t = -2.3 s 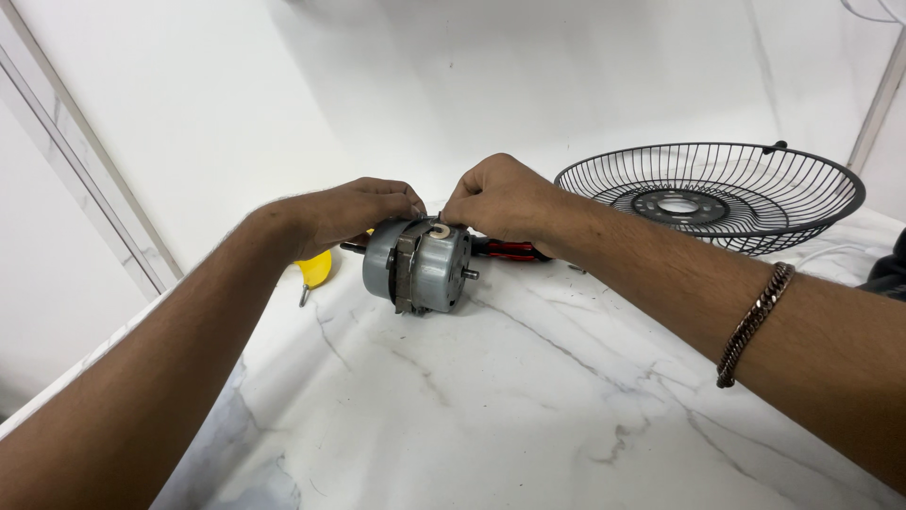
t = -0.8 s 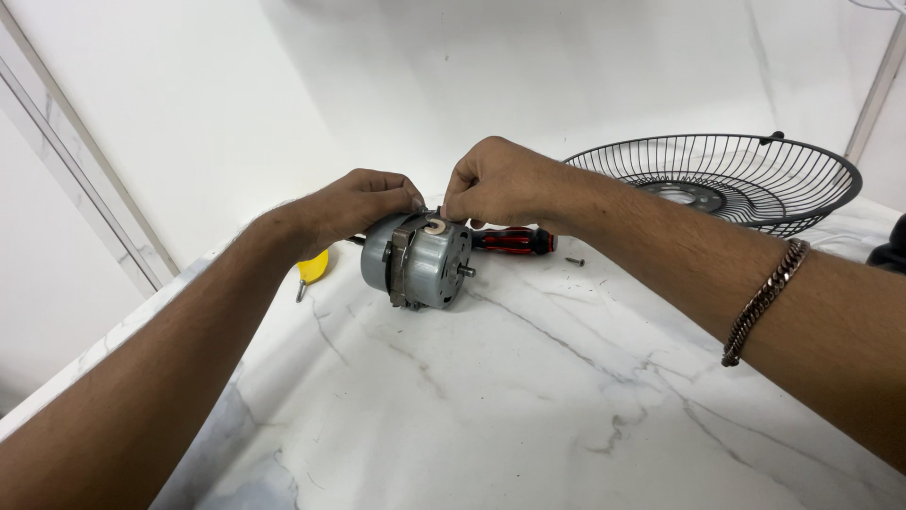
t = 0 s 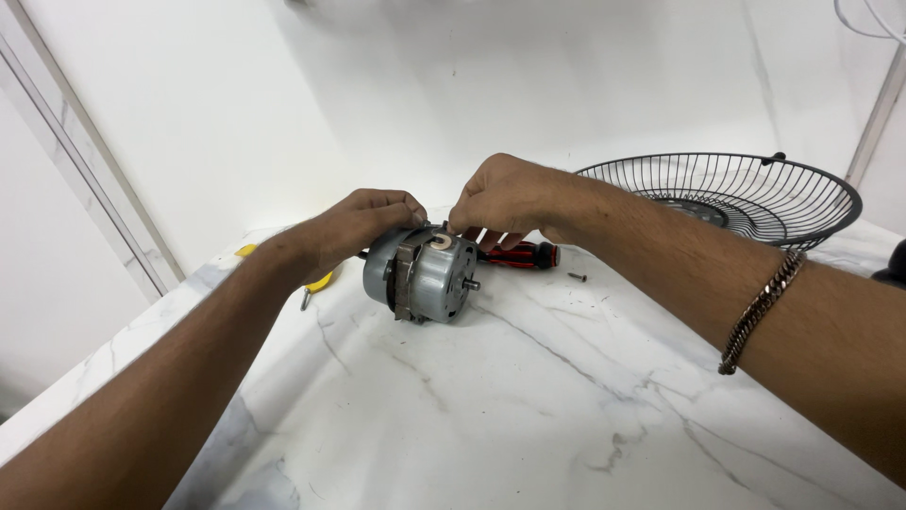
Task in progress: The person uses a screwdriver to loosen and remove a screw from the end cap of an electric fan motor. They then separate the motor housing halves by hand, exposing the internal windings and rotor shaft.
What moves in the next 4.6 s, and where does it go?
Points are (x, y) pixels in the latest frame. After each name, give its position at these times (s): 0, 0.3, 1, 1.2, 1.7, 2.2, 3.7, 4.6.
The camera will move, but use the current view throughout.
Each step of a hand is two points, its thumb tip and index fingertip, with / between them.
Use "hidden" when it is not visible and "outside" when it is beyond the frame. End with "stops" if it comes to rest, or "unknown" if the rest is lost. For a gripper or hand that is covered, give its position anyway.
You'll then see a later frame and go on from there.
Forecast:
electric fan motor body: (398, 272) (406, 273) (405, 276) (406, 275) (402, 263) (408, 274) (425, 234) (426, 233)
silver motor end cap: (444, 278) (451, 277) (449, 280) (449, 279) (444, 262) (446, 276) (464, 234) (466, 233)
long thin motor screw: (440, 227) (444, 225) (441, 226) (441, 225) (434, 217) hidden (453, 191) (452, 189)
left hand: (418, 216)/(426, 235) (416, 216)/(426, 237) (417, 214)/(429, 238) (415, 210)/(424, 232) (410, 209)/(422, 231) (412, 211)/(418, 229) (431, 185)/(433, 194) (430, 185)/(430, 204)
right hand: (454, 227)/(462, 237) (458, 225)/(464, 233) (456, 223)/(461, 242) (458, 229)/(462, 244) (445, 215)/(455, 228) (452, 230)/(462, 232) (466, 191)/(469, 196) (469, 192)/(474, 196)

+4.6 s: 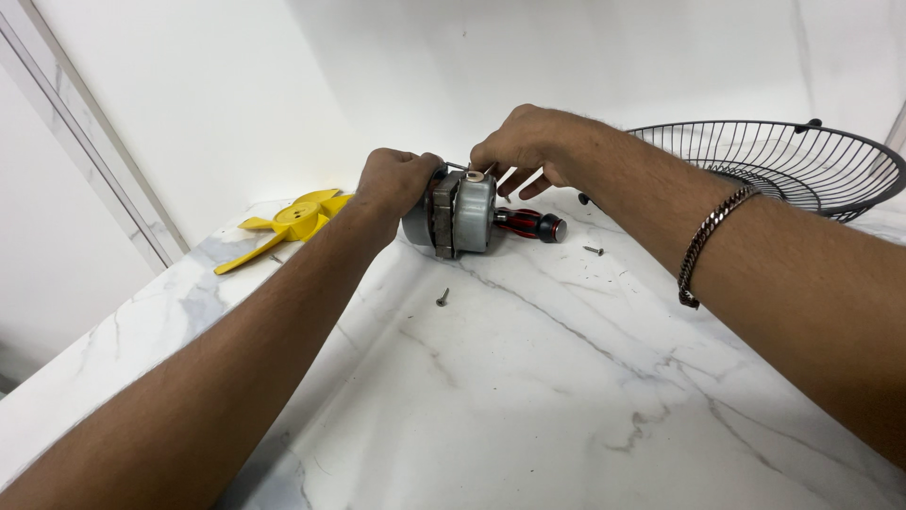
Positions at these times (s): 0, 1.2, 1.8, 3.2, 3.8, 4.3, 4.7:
long thin motor screw: (460, 167) (494, 146) (461, 104) hidden hidden hidden hidden
left hand: (437, 164)/(438, 184) (411, 152)/(415, 166) (457, 93)/(451, 104) (381, 220)/(373, 217) (357, 228)/(356, 225) (366, 228)/(359, 228) (350, 190)/(343, 187)
right hand: (478, 171)/(483, 175) (514, 134)/(515, 161) (464, 100)/(474, 132) (447, 238)/(445, 164) (423, 239)/(447, 176) (422, 238)/(448, 180) (430, 244)/(457, 165)

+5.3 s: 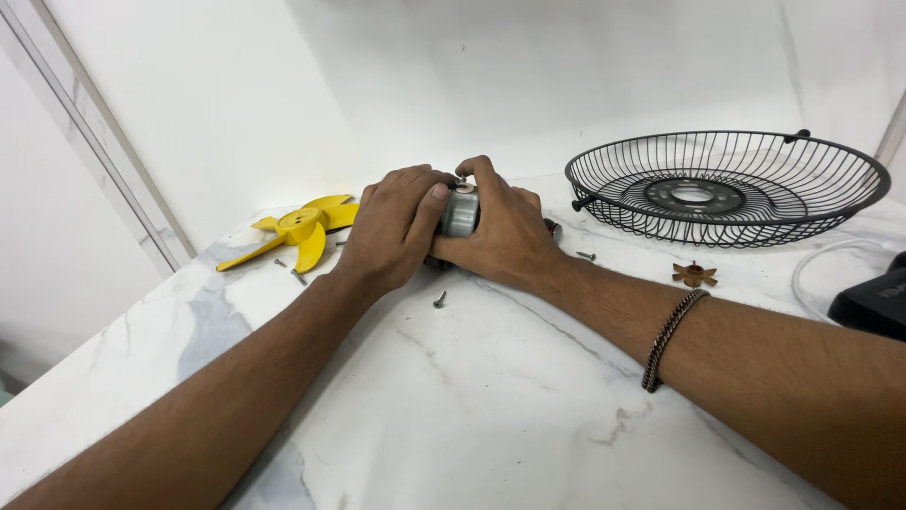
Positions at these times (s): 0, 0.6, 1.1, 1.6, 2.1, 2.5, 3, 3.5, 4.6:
electric fan motor body: (429, 220) (415, 219) (414, 221) (409, 216) (405, 221) (396, 215) (408, 226) stops
left hand: (441, 186)/(451, 185) (422, 193)/(416, 180) (430, 202)/(417, 180) (429, 212)/(396, 214) (401, 196)/(399, 218) (380, 185)/(382, 216) (406, 197)/(386, 224) (446, 231)/(386, 214) (438, 229)/(386, 220)
right hand: (428, 250)/(460, 180) (427, 236)/(477, 180) (433, 236)/(469, 166) (419, 245)/(475, 187) (420, 220)/(474, 189) (416, 237)/(476, 234) (432, 248)/(454, 245) (441, 263)/(459, 244) (442, 255)/(460, 244)

